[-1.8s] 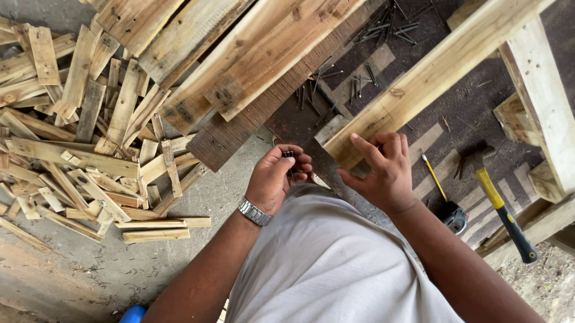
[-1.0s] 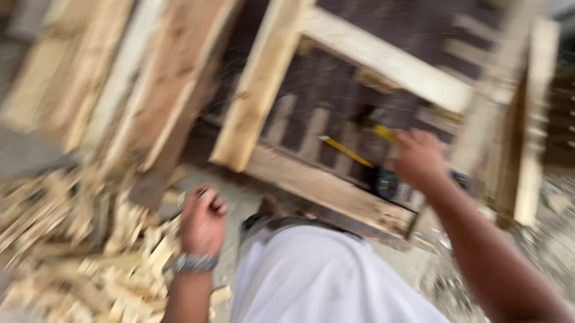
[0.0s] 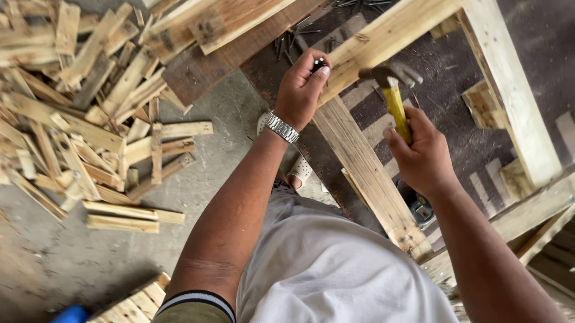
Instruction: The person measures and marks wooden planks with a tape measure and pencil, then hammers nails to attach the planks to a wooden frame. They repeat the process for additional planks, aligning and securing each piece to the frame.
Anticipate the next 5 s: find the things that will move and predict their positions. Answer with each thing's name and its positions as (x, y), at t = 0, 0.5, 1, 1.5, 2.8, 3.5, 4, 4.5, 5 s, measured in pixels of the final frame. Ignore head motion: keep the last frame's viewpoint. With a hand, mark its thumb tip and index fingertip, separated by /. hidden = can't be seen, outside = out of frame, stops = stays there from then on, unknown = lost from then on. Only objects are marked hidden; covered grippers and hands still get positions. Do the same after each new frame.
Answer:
claw hammer with yellow and black handle: (399, 117) (344, 50) (343, 49) (342, 51) (376, 76) (377, 104) (371, 100) (367, 104) (369, 110)
long pale wooden plank: (418, 18) (425, 16) (429, 16) (419, 22) (435, 6) (432, 5) stops
bunch of dark nails: (319, 65) (250, 65) (269, 100) (315, 79) hidden hidden hidden hidden hidden
left hand: (326, 68)/(329, 70) (260, 67)/(265, 66) (275, 99)/(278, 94) (319, 78)/(317, 71) (321, 81)/(322, 68) (320, 81)/(321, 70) (316, 81)/(317, 69) (309, 91)/(296, 74) (317, 95)/(299, 78)
right hand: (389, 131)/(393, 118) (334, 80)/(353, 46) (338, 83)/(358, 54) (340, 77)/(352, 50) (379, 101)/(378, 83) (378, 125)/(379, 118) (374, 122)/(376, 117) (369, 122)/(374, 120) (373, 132)/(375, 127)

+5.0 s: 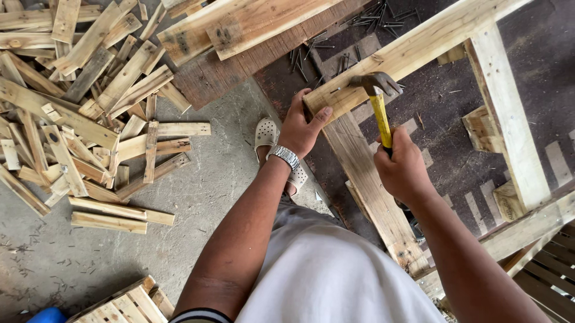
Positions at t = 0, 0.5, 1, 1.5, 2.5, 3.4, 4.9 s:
claw hammer with yellow and black handle: (384, 128) (382, 137) (414, 135) (516, 164) (441, 119) (413, 173) (381, 166)
long pale wooden plank: (440, 33) (443, 32) (446, 31) (434, 38) (449, 32) (455, 33) (455, 33)
left hand: (329, 108)/(310, 89) (330, 109)/(310, 92) (332, 110)/(313, 92) (331, 112)/(313, 94) (332, 113)/(313, 94) (280, 131)/(285, 131) (331, 117)/(335, 111)
right hand: (382, 148)/(383, 143) (394, 164)/(392, 165) (413, 170)/(417, 169) (437, 158)/(428, 153) (412, 140)/(408, 155) (415, 190)/(408, 204) (385, 191)/(386, 194)

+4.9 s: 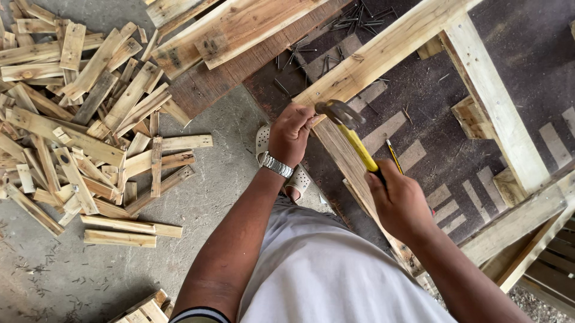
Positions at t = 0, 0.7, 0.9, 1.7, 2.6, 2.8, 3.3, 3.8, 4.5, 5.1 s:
claw hammer with yellow and black handle: (365, 156) (355, 167) (371, 178) (316, 181) (371, 230) (309, 184) (330, 190) (312, 195) (408, 192) (446, 155)
long pale wooden plank: (422, 22) (422, 22) (414, 27) (398, 46) (398, 44) (404, 44) (410, 35) (427, 27) (452, 11) (428, 14)
left hand: (316, 115)/(319, 107) (317, 75)/(315, 67) (341, 78)/(339, 76) (346, 90)/(345, 83) (344, 92)/(339, 87) (344, 92)/(339, 86) (340, 91)/(334, 88) (337, 92)/(333, 77) (474, 3)/outside outside
right hand: (371, 179)/(372, 183) (360, 193)/(365, 194) (364, 207)/(365, 210) (312, 212)/(310, 220) (335, 221)/(324, 224) (306, 211)/(303, 217) (315, 208)/(315, 212) (305, 216)/(310, 221) (414, 216)/(422, 202) (552, 4)/outside

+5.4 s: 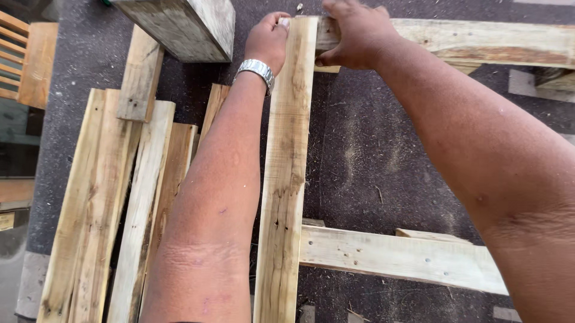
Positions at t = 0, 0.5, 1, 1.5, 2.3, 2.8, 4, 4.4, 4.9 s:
long pale wooden plank: (283, 188) (285, 190) (285, 188) (293, 189) (314, 186) (345, 173) (342, 181) (324, 182) (297, 181)
left hand: (284, 22)/(288, 17) (286, 23)/(295, 27) (289, 22)/(299, 26) (289, 31)/(293, 15) (301, 37)/(301, 25) (323, 36)/(315, 23) (314, 36)/(310, 25) (313, 19)/(311, 1) (301, 19)/(310, 16)
right hand: (318, 63)/(330, 4) (317, 63)/(325, 16) (322, 65)/(330, 29) (315, 63)/(326, 19) (326, 28)/(329, 8) (338, 21)/(331, 4) (334, 22)/(332, 7) (332, 27)/(332, 11) (318, 38)/(327, 22)

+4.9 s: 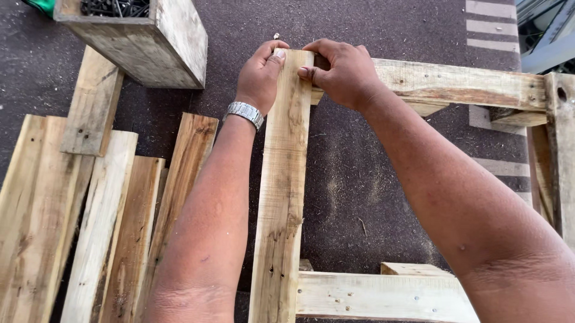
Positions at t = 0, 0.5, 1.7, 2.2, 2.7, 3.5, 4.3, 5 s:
long pale wooden plank: (279, 215) (280, 216) (292, 225) (292, 225) (279, 229) (290, 227) (287, 234) (290, 225)
left hand: (281, 52)/(290, 49) (279, 52)/(288, 52) (286, 46)/(296, 50) (283, 45)/(293, 47) (261, 56)/(265, 62) (303, 41)/(300, 45) (294, 47)/(292, 54) (293, 46)/(289, 58)
right hand: (300, 72)/(307, 56) (299, 68)/(306, 55) (303, 66)/(300, 54) (303, 64)/(303, 50) (302, 67)/(309, 71) (300, 71)/(305, 56) (351, 106)/(355, 106) outside

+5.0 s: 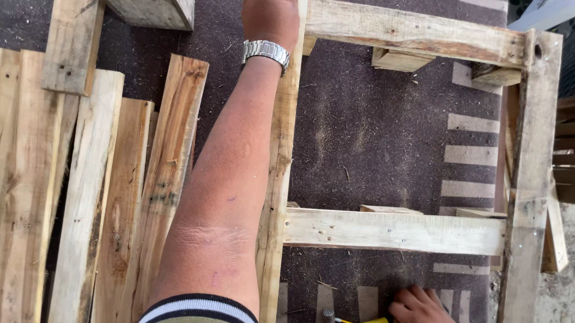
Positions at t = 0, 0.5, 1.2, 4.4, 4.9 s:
claw hammer with yellow and black handle: (377, 321) (371, 245) (354, 26) (382, 4) (343, 46)
left hand: outside/(282, 1) outside outside outside outside

